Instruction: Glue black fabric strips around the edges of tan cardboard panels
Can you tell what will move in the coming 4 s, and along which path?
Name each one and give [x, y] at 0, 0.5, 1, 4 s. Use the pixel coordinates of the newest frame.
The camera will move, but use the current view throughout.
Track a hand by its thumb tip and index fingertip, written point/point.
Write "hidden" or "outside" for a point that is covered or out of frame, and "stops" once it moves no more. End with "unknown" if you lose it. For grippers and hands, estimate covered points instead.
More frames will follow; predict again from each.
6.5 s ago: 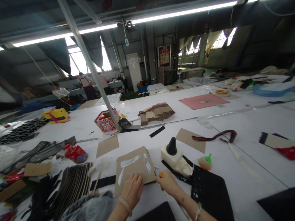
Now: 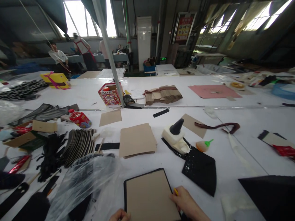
yellow-handled glue brush: [176, 192] [175, 192] [180, 187] [169, 195]
right hand: [172, 195]/[175, 198] [172, 195]/[174, 200] [175, 187]/[179, 194] [166, 210]/[163, 201]

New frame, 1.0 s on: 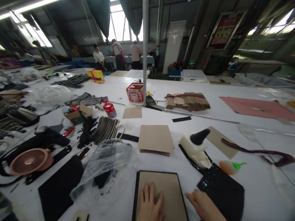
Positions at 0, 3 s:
yellow-handled glue brush: [193, 196] [183, 196]
left hand: [161, 215]/[162, 192] [135, 195]/[134, 197]
right hand: [188, 194]/[191, 203] [178, 207]/[175, 199]

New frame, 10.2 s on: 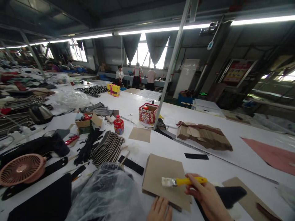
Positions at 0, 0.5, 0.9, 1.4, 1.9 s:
yellow-handled glue brush: [183, 181] [168, 165] [157, 166] [182, 161] [190, 199]
left hand: [168, 212]/[171, 209] [172, 188]/[171, 186] [170, 190]/[172, 187] [168, 189]/[171, 187] [169, 196]/[172, 188]
right hand: [188, 175]/[187, 175] [170, 155]/[171, 160] [157, 154]/[159, 159] [184, 151]/[185, 156] [187, 209]/[185, 212]

